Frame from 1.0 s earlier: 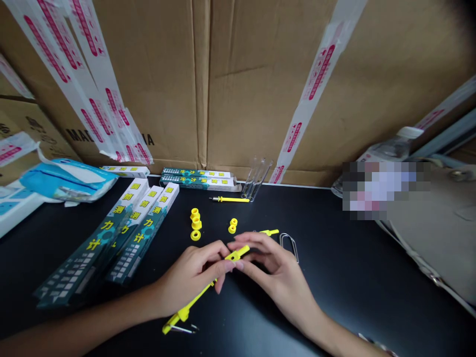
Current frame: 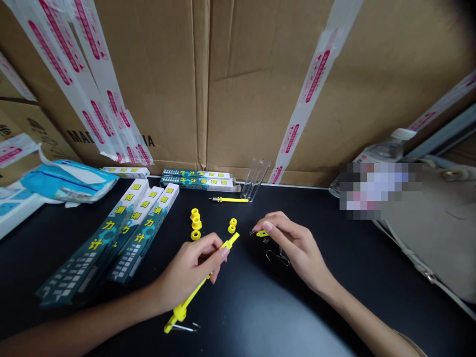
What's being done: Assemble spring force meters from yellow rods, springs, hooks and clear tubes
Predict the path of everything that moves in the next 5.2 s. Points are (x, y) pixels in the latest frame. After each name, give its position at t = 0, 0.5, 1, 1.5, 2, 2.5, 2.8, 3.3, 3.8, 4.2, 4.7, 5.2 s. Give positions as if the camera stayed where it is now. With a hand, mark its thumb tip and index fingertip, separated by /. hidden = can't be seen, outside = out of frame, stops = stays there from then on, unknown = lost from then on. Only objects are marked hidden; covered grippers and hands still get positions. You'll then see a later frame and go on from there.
small metal spring: (251, 233) (251, 233) (252, 233) (250, 234) (244, 236) (239, 242) hidden hidden hidden hidden hidden hidden
clear plastic tube: (259, 180) (259, 180) (259, 180) (259, 180) (259, 180) (259, 180) (259, 180) (259, 180) (259, 180) (257, 181) (276, 191) (258, 204)
left hand: (229, 250)/(222, 264) (230, 250)/(222, 265) (231, 251)/(223, 265) (231, 251)/(224, 266) (232, 252)/(222, 267) (232, 256)/(222, 270) (233, 259)/(223, 273) (234, 258)/(224, 273) (228, 247)/(221, 263) (222, 240)/(218, 254) (227, 248)/(218, 261) (230, 255)/(223, 262)
right hand: (265, 225)/(256, 235) (263, 225)/(254, 229) (259, 229)/(257, 233) (250, 233)/(248, 228) (248, 236)/(245, 236) (243, 245)/(238, 241) (239, 247)/(236, 236) (234, 255)/(234, 250) (262, 204)/(264, 198) (252, 192)/(252, 189) (260, 210)/(250, 204) (243, 231)/(235, 221)

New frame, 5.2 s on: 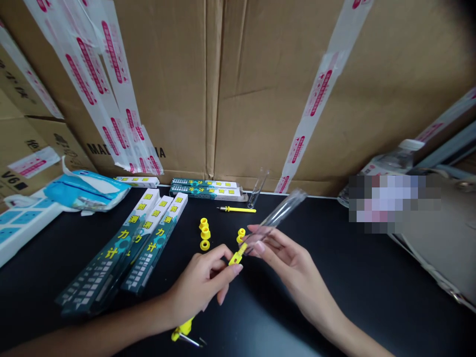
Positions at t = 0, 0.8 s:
yellow rod assembly with metal hook: (210, 293) (204, 269)
clear plastic tube: (274, 219) (224, 230)
left hand: (241, 267)/(234, 274) (220, 235)/(221, 257)
right hand: (255, 242)/(246, 232) (207, 295)/(210, 282)

